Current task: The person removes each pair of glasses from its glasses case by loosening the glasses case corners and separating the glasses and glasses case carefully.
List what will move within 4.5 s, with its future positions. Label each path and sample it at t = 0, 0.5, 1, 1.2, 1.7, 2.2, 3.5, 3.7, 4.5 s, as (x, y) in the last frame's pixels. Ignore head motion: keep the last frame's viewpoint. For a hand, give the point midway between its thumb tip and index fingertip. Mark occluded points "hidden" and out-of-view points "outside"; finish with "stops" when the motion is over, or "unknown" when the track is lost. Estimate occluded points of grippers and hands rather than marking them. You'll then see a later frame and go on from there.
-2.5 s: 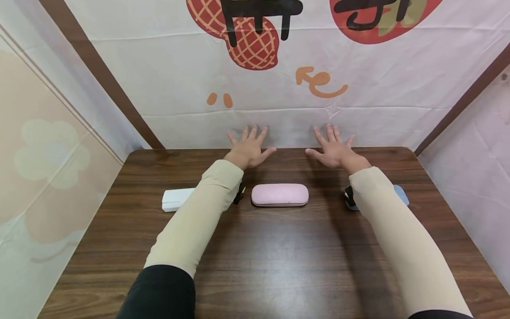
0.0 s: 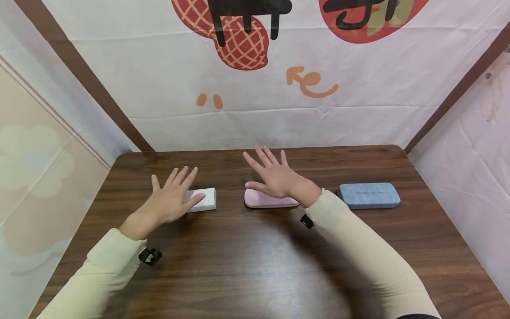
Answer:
right hand: (235, 169) (222, 175) (208, 182) (203, 186) (199, 196) (197, 199) (200, 196) (201, 196) (210, 204)

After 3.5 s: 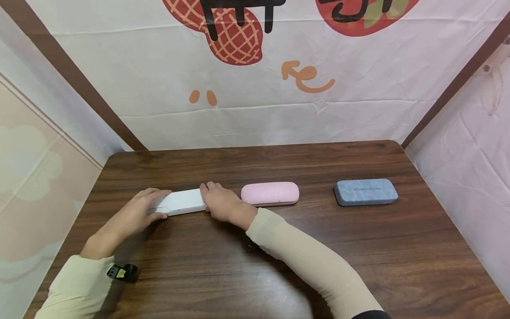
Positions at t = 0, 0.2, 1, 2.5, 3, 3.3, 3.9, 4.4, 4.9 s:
white glasses case: (180, 202) (180, 203) (187, 209) (226, 223) (246, 226) (258, 230) (271, 235) stops
left hand: (159, 203) (160, 204) (166, 210) (203, 225) (223, 229) (236, 232) (248, 237) (247, 235) (243, 237)
right hand: (195, 195) (196, 196) (205, 204) (242, 220) (261, 224) (272, 228) (284, 234) stops

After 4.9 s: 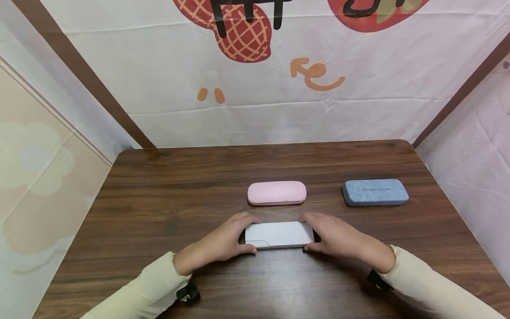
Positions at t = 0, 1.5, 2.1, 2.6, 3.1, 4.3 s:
right hand: (291, 235) (292, 231) (292, 225) (292, 214) (295, 211) (300, 210)

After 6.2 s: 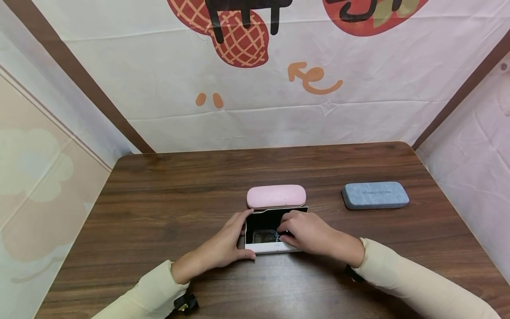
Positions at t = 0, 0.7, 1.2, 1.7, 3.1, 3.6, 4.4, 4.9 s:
tortoiseshell sunglasses: (278, 236) (277, 235) (277, 233) (279, 231) (286, 235) (286, 250) (278, 273) (270, 282)
right hand: (270, 236) (270, 236) (270, 233) (269, 231) (279, 234) (280, 247) (269, 273) (263, 282)

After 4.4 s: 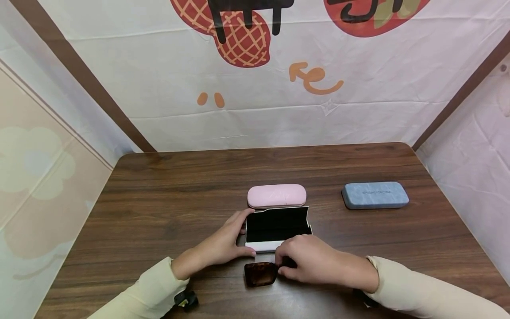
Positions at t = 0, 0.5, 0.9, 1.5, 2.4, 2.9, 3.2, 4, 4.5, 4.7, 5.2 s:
tortoiseshell sunglasses: (278, 271) (271, 280) (262, 281) (254, 280) (244, 281) stops
right hand: (269, 271) (263, 280) (254, 280) (245, 282) (237, 283) (236, 281) (236, 282) (240, 269) (245, 256) (248, 248) (261, 220)

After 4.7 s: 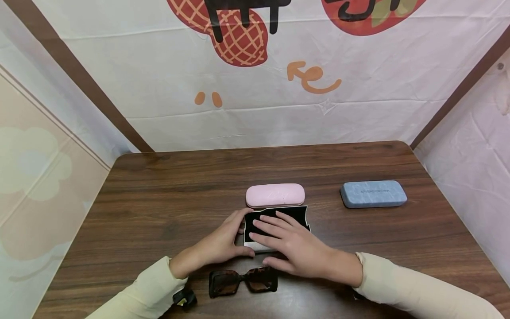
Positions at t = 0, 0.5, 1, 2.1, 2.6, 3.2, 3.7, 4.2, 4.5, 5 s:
left hand: (246, 230) (246, 231) (245, 231) (244, 234) (244, 238) stops
right hand: (246, 248) (259, 220) (276, 210) (281, 212) (281, 224) (279, 234) stops

